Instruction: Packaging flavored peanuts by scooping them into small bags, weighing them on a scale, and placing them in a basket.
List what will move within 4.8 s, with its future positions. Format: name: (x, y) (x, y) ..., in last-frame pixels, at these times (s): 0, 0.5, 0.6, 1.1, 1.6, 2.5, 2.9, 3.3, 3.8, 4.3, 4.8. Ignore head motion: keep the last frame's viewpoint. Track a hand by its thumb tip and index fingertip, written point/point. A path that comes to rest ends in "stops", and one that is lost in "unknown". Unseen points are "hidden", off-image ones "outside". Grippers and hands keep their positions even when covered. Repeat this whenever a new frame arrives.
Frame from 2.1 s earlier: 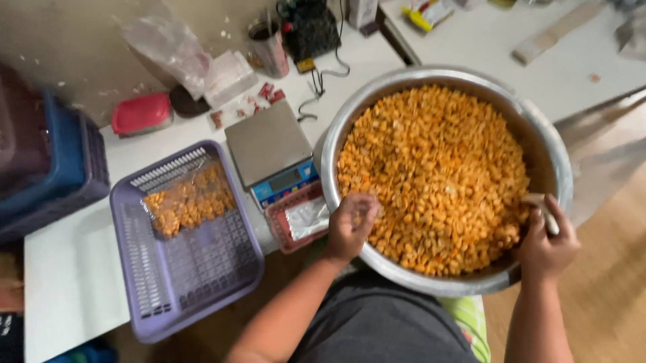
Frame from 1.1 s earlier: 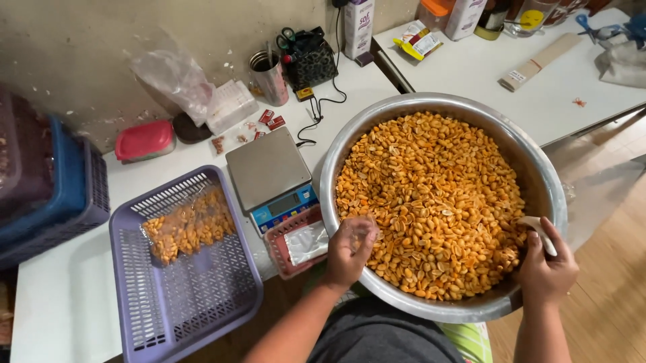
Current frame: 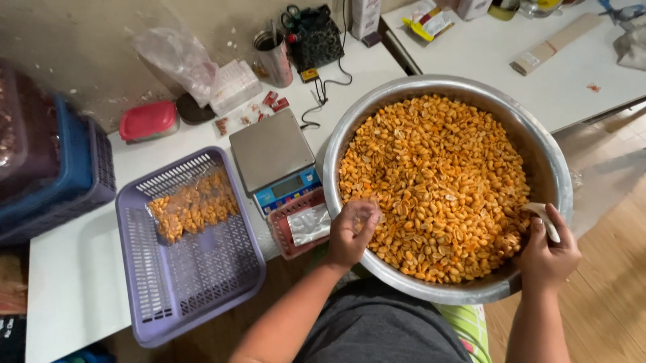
white plastic spoon: (541, 212) (540, 213) (540, 213) (541, 213) (542, 213) (541, 213) (539, 209) (549, 200) (536, 173) (499, 168) (430, 164)
small clear peanut bag: (362, 219) (364, 219) (363, 219) (364, 218) (364, 218) (365, 219) (365, 215) (365, 206) (375, 192) (393, 194) (398, 200)
left hand: (374, 218)/(375, 212) (374, 218)/(376, 212) (374, 218)/(375, 212) (376, 218)/(376, 212) (376, 219)/(376, 212) (377, 219)/(378, 212) (376, 214)/(377, 209) (375, 206)/(376, 200) (374, 192)/(377, 185) (406, 209)/(406, 195) (414, 217)/(409, 199)
right hand: (540, 221)/(550, 209) (540, 221)/(549, 209) (540, 221)/(548, 209) (540, 221)/(550, 208) (541, 222)/(549, 208) (540, 221)/(550, 208) (539, 218)/(549, 205) (557, 209)/(563, 198) (548, 179)/(538, 175) (505, 160)/(494, 164) (444, 163)/(432, 164)

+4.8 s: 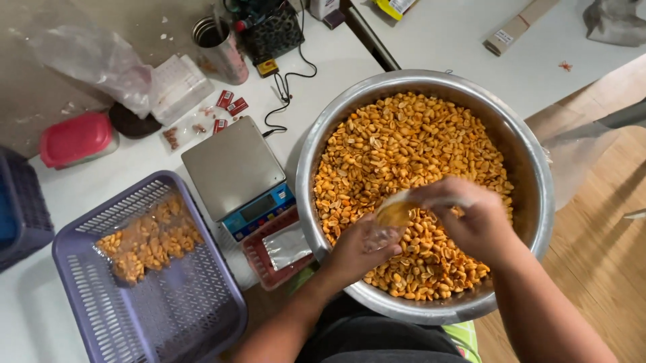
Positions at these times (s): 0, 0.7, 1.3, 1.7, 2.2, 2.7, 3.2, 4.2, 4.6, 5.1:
white plastic spoon: (416, 201) (503, 180) (471, 180) (445, 185) (424, 184) (446, 191) (464, 192) (479, 202) (480, 194) (481, 193)
small clear peanut bag: (382, 235) (229, 181) (236, 183) (236, 183) (236, 183) (236, 183) (237, 181) (367, 255) (291, 219) (218, 183)
small clear peanut bag: hidden hidden hidden (294, 228) (373, 235) (326, 205) (224, 161) (224, 161) (224, 161) (287, 175)
left hand: (401, 252)/(393, 228) (251, 182)/(230, 164) (285, 249)/(287, 231) (307, 226)/(308, 224) (375, 244)/(376, 233) (304, 195)/(323, 199) (252, 190)/(241, 185) (357, 224)/(375, 228) (246, 207)/(251, 195) (267, 169)/(264, 162)
right hand: (431, 197)/(418, 202) (518, 181)/(515, 175) (485, 168)/(479, 171) (459, 174)/(449, 174) (434, 176)/(425, 173) (459, 195)/(453, 190) (479, 195)/(475, 187) (495, 203)/(490, 195) (497, 192)/(492, 186) (499, 184)/(489, 183)

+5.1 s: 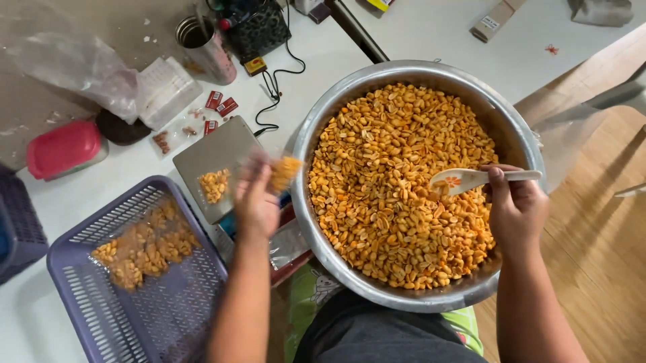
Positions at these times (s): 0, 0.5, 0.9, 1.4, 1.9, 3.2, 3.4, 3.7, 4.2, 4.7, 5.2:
white plastic spoon: (476, 178) (440, 190) (435, 184) (473, 179) (478, 182) (488, 187) (490, 188) (480, 190) (462, 194) (443, 190) (467, 181)
small clear peanut bag: (214, 185) (214, 185) (214, 185) (214, 185) (250, 192) (365, 238) (308, 225) (267, 210) (207, 188) (207, 188) (199, 181)
small clear peanut bag: (283, 172) (387, 238) (382, 237) (284, 198) (205, 167) (205, 167) (205, 167) (205, 167) (310, 193) (370, 241) (290, 221)
left hand: (262, 168)/(258, 161) (395, 255)/(394, 205) (394, 255)/(388, 204) (239, 157)/(241, 151) (237, 194)/(234, 193) (361, 222)/(368, 219) (293, 217)/(311, 212) (237, 188)/(227, 167) (287, 193)/(303, 183) (382, 249)/(383, 213) (243, 188)/(227, 172)
right hand: (494, 169)/(484, 169) (459, 178)/(448, 177) (451, 174)/(442, 174) (495, 168)/(484, 168) (505, 172)/(493, 170) (516, 176)/(504, 177) (518, 177)/(503, 176) (505, 178)/(494, 179) (480, 185)/(473, 182) (463, 183)/(456, 179) (496, 177)/(483, 170)

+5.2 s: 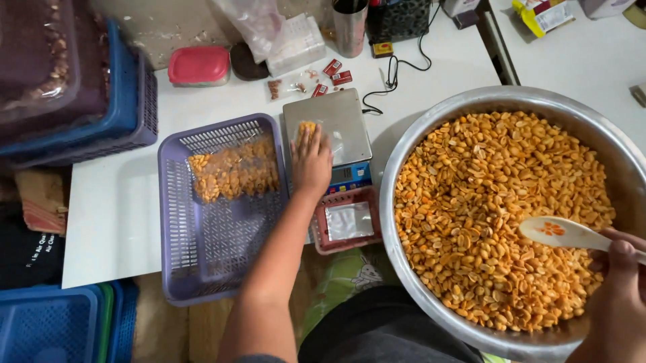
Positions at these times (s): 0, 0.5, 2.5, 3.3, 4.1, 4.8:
white plastic spoon: (580, 236) (560, 233) (610, 228) (562, 220) (565, 202) (594, 219)
small clear peanut bag: (307, 131) (413, 185) (271, 203) stops
small clear peanut bag: (393, 196) (328, 146) hidden hidden hidden hidden
small clear peanut bag: hidden hidden hidden (371, 192) (472, 238) (321, 142)
left hand: (336, 154)/(328, 134) (395, 180)/(408, 177) (346, 208)/(351, 203) (383, 187)/(386, 195) (468, 229)/(483, 238) (356, 235)/(352, 216)
right hand: (622, 245)/(606, 232) (586, 230)/(576, 227) (638, 234)/(628, 252) (587, 213)/(572, 213) (598, 196)/(579, 193) (609, 213)/(596, 220)

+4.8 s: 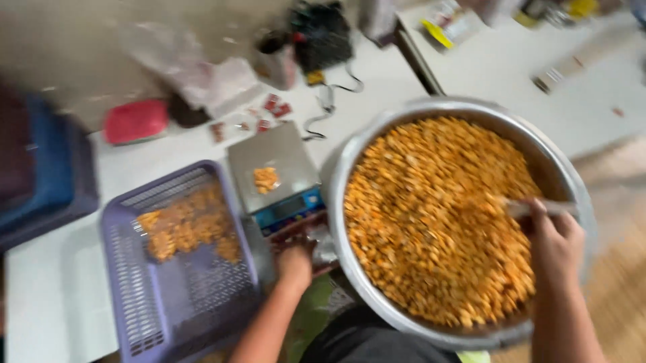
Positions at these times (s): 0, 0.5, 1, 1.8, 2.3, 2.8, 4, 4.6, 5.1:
white plastic spoon: (523, 207) (493, 212) (445, 216) (505, 213) (517, 208) (524, 204) (436, 216) (497, 213) (491, 213)
small clear peanut bag: (265, 179) (265, 179) (265, 179) (233, 215) (213, 238) (213, 258) stops
small clear peanut bag: hidden (315, 229) (397, 249) (272, 164) (263, 153) (263, 153) (263, 153) (263, 153) (369, 213)
small clear peanut bag: hidden hidden hidden hidden hidden hidden (395, 242) (326, 208) (262, 177)
left hand: (323, 262)/(316, 243) (310, 227)/(319, 229) (412, 258)/(412, 247) (279, 164)/(272, 150) (205, 232)/(206, 229) (301, 241)/(304, 243) (409, 259)/(410, 236) (290, 171)/(269, 149) (369, 222)/(368, 213)
right hand: (533, 200)/(526, 207) (509, 206)/(497, 203) (473, 216)/(455, 215) (536, 205)/(523, 203) unknown

